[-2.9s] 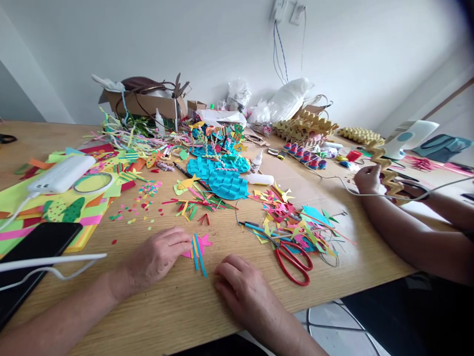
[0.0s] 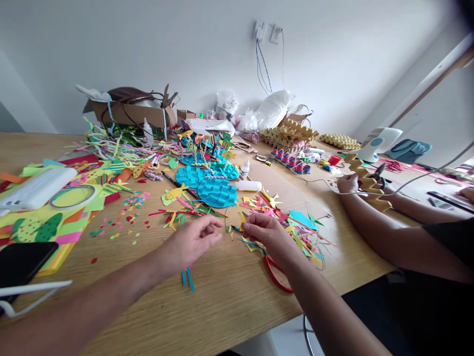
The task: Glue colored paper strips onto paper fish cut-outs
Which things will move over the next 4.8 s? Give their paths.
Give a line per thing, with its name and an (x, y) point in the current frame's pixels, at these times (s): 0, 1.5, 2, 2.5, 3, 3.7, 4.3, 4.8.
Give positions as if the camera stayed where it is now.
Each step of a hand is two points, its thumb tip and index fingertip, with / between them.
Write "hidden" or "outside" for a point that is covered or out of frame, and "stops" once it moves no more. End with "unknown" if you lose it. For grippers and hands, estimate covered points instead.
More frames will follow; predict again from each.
red-handled scissors: (276, 271) (276, 271) (273, 260) (276, 257) (245, 255) (237, 257) (237, 279) (234, 279)
yellow paper scrap: (242, 218) (215, 236) (203, 237) (197, 227) (216, 245) (218, 250) (205, 235) (209, 238)
left hand: (220, 234)/(222, 230) (218, 246)/(213, 251) (211, 247)/(203, 253) (203, 233)/(197, 240) (218, 252)/(212, 256) (224, 263)/(216, 270) (213, 244)/(211, 251) (218, 250)/(217, 255)
right hand: (241, 225)/(245, 230) (234, 255)/(235, 261) (277, 259)/(278, 264) (265, 251)/(268, 259) (228, 266)/(232, 257) (221, 263)/(230, 262) (232, 277)/(241, 290) (228, 275)/(237, 288)

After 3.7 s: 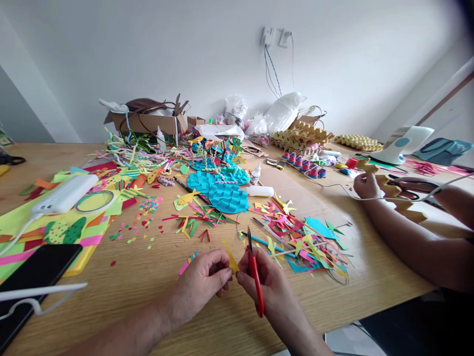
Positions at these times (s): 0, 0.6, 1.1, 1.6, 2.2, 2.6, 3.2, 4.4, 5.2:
red-handled scissors: (254, 270) (252, 293) (249, 294) (247, 292) (248, 289) (247, 290) (247, 290) (274, 289) (291, 287)
yellow paper scrap: (231, 258) (218, 243) (222, 246) (220, 247) (222, 249) (223, 252) (226, 253) (232, 245) (245, 247)
left hand: (238, 273)/(230, 279) (226, 252)/(224, 260) (232, 259)/(230, 264) (231, 261)/(230, 267) (231, 259)/(231, 266) (233, 262)/(231, 270) (237, 263)/(236, 272) (242, 254)/(239, 261) (251, 258)/(243, 266)
right hand: (235, 273)/(244, 271) (246, 288)/(256, 303) (242, 286)/(252, 300) (241, 286)/(249, 300) (241, 285)/(250, 302) (240, 284)/(247, 302) (240, 283)/(242, 300) (270, 286)/(273, 300) (252, 257)/(248, 250)

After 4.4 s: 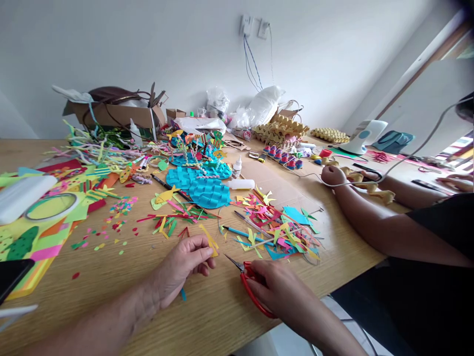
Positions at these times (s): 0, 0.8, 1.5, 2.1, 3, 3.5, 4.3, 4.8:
red-handled scissors: (249, 280) (260, 268) stops
yellow paper scrap: (210, 241) (223, 241) (242, 247) (235, 254) stops
thin yellow paper strip: hidden hidden (232, 251) (239, 237) (197, 264) (188, 270) (194, 251) (196, 267)
left hand: (219, 249)/(217, 256) (229, 252)/(221, 260) (236, 251)/(229, 256) (242, 233)/(242, 238) (208, 252)/(204, 253) (200, 258)/(193, 260) (187, 240)/(189, 250) (191, 244)/(183, 252)
right hand: (249, 276)/(252, 289) (230, 251)/(227, 244) (248, 235)/(245, 241) (242, 236)/(246, 242) (206, 245)/(200, 245) (204, 249)/(199, 253) (203, 265)/(201, 271) (209, 255)/(206, 258)

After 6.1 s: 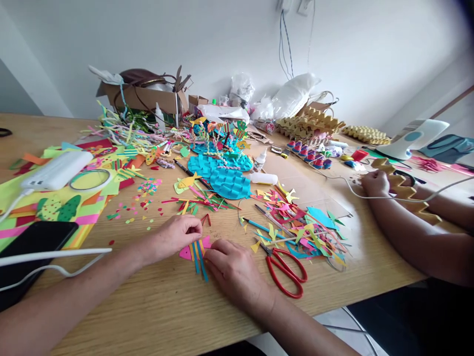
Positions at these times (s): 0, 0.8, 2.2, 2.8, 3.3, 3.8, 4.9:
left hand: (200, 234)/(196, 241) (199, 234)/(198, 240) (200, 234)/(198, 240) (198, 234)/(197, 240) (196, 233)/(197, 238) (195, 224)/(200, 228) (195, 277)/(206, 269)
right hand: (209, 259)/(207, 263) (209, 258)/(209, 264) (209, 260)/(208, 266) (209, 261)/(208, 265) (209, 262)/(208, 265) (209, 266)/(206, 267) (208, 245)/(203, 255)

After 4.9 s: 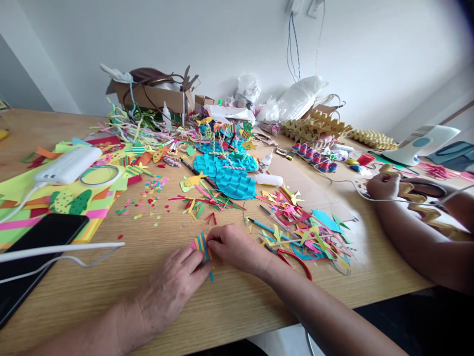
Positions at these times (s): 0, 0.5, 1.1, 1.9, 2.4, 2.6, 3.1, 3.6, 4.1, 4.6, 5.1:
pink paper fish with stripes: (201, 245) (201, 245) (201, 245) (201, 245) (201, 245) (201, 245) (201, 245) (200, 247) (198, 245) (199, 232) (205, 226)
thin yellow paper strip: (207, 248) (207, 248) (207, 248) (207, 248) (207, 248) (207, 248) (207, 248) (208, 252) (204, 247) (206, 240) (207, 233)
left hand: (201, 273)/(211, 266) (199, 273)/(212, 268) (168, 278)/(202, 270) (197, 281)/(215, 276) (176, 254)/(191, 244) (178, 250)/(186, 236) (180, 250)/(187, 237) (178, 245)/(185, 236) (177, 238)/(182, 228) (186, 232)/(199, 228) (207, 235)/(212, 221)
right hand: (214, 243)/(209, 253) (211, 234)/(207, 243) (220, 241)/(216, 252) (209, 232)/(208, 239) (221, 235)/(218, 237) (218, 236)/(215, 238) (215, 235)/(213, 237) (213, 233)/(204, 230) (209, 233)/(202, 229) (214, 223)/(218, 217) (220, 220)/(224, 216)

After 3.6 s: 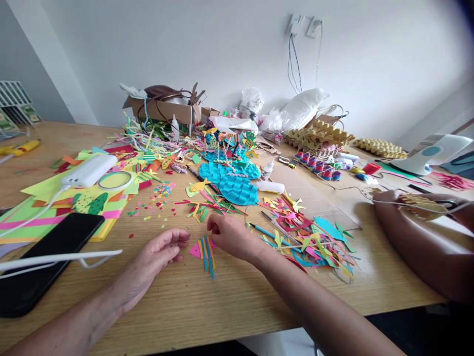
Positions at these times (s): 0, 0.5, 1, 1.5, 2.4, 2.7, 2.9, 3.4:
pink paper fish with stripes: (204, 248) (202, 245) (203, 232) (208, 227) (205, 228) (207, 232) stops
thin yellow paper strip: (211, 254) (207, 249) (209, 240) (210, 235) (207, 236) (210, 239) (212, 237) (209, 243)
left hand: (184, 244)/(190, 236) (182, 237)/(188, 229) (191, 231)/(203, 229) (210, 235)/(215, 223) (214, 239)/(214, 230) (214, 245)/(217, 238) (213, 243)/(218, 234) (208, 229)/(203, 235)
right hand: (216, 236)/(207, 232) (212, 235)/(205, 231) (216, 224)/(221, 219) (222, 222)/(226, 219) (216, 229)/(217, 228) (212, 239)/(213, 237) (214, 238)/(212, 236) (210, 241)/(209, 239)

